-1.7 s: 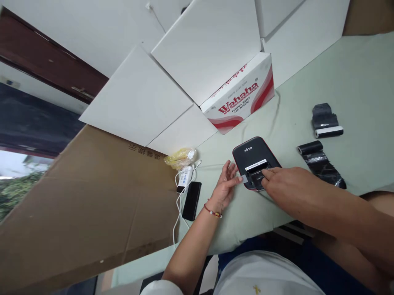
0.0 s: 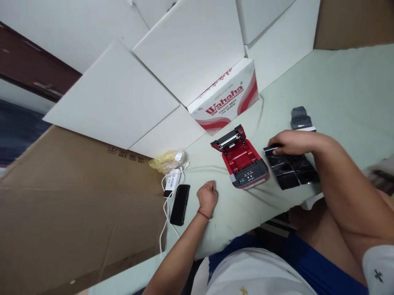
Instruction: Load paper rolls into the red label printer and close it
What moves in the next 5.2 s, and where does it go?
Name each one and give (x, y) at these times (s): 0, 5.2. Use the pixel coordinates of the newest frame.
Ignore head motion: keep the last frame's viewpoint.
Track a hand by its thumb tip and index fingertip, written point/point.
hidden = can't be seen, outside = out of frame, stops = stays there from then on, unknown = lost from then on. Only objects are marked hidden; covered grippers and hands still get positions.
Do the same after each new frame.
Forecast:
glossy black paper roll: (276, 152) (288, 183)
left hand: (209, 192)/(214, 192) (209, 180)/(213, 180)
right hand: (276, 151)/(271, 150) (293, 140)/(288, 139)

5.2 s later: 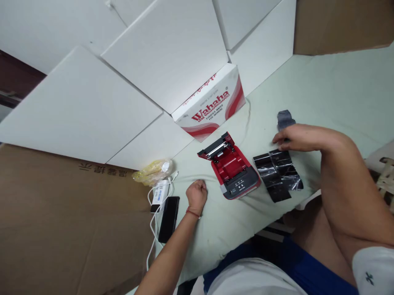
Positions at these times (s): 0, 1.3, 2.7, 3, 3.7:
red and black label printer's hinged lid: (216, 147) (216, 147) (216, 147) (216, 147) (229, 162)
matte dark gray paper roll: (286, 128) hidden hidden (227, 170) hidden
left hand: (200, 189)/(205, 190) (202, 188)/(207, 189) (202, 189)/(207, 190) (198, 176)/(195, 161) (217, 194)/(232, 179)

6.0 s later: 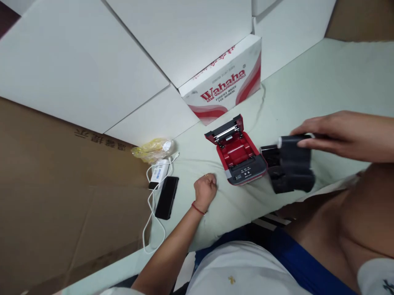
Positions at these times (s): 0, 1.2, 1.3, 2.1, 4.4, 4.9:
glossy black paper roll: hidden (254, 162) (245, 159) (233, 155) hidden hidden
left hand: (209, 184)/(215, 185) (210, 184)/(216, 185) (210, 184)/(216, 185) (204, 156)/(203, 137) (205, 174)/(210, 174) (206, 176)/(211, 177)

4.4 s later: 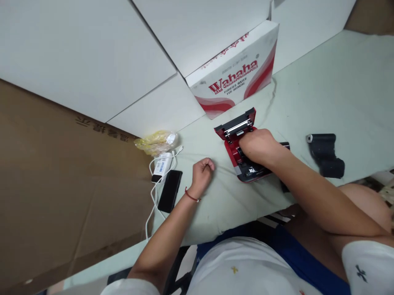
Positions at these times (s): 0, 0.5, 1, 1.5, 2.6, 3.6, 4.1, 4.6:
red and black label printer's hinged lid: (236, 125) (236, 125) (236, 125) (236, 125) (237, 124) (248, 145) (237, 125) (237, 125)
glossy black paper roll: (284, 147) (284, 147) (284, 147) hidden (245, 149) hidden hidden (247, 151)
left hand: (211, 169)/(215, 170) (210, 172)/(215, 173) (210, 171)/(215, 172) (210, 171)/(216, 172) (212, 148)/(218, 124) (229, 168)/(235, 153) (241, 175)/(232, 153) (231, 169)/(226, 162)

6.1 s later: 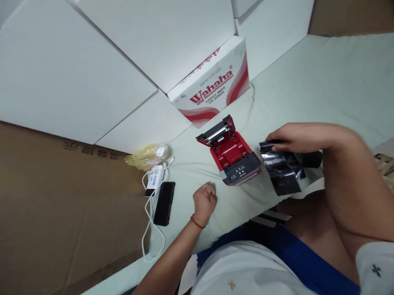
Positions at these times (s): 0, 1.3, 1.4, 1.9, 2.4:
glossy black paper roll: (295, 161) (232, 152) (228, 153) (228, 155) (228, 156)
glossy black paper roll: (273, 149) (266, 181) stops
left hand: (209, 195)/(213, 198) (216, 203)/(224, 202) (224, 203)/(234, 204) (228, 194)/(239, 191) (189, 143)/(192, 134)
right hand: (272, 148)/(269, 150) (237, 153)/(225, 149) (236, 151)/(224, 147) (238, 157)/(226, 154) (257, 188)/(235, 173)

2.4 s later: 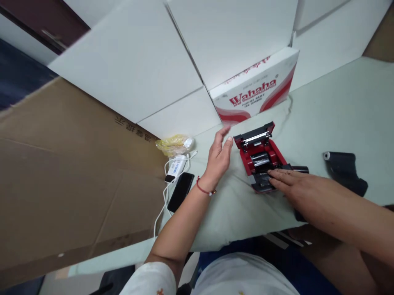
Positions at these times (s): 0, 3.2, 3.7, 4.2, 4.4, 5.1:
glossy black paper roll: (260, 160) hidden (323, 167) stops
glossy black paper roll: (299, 171) (299, 171) (302, 168) (264, 158) (260, 158) (259, 157)
left hand: (230, 138)/(233, 131) (221, 162)/(225, 163) (221, 162)/(225, 164) (222, 161)/(226, 163) (223, 161)/(227, 163) (225, 151)/(235, 132)

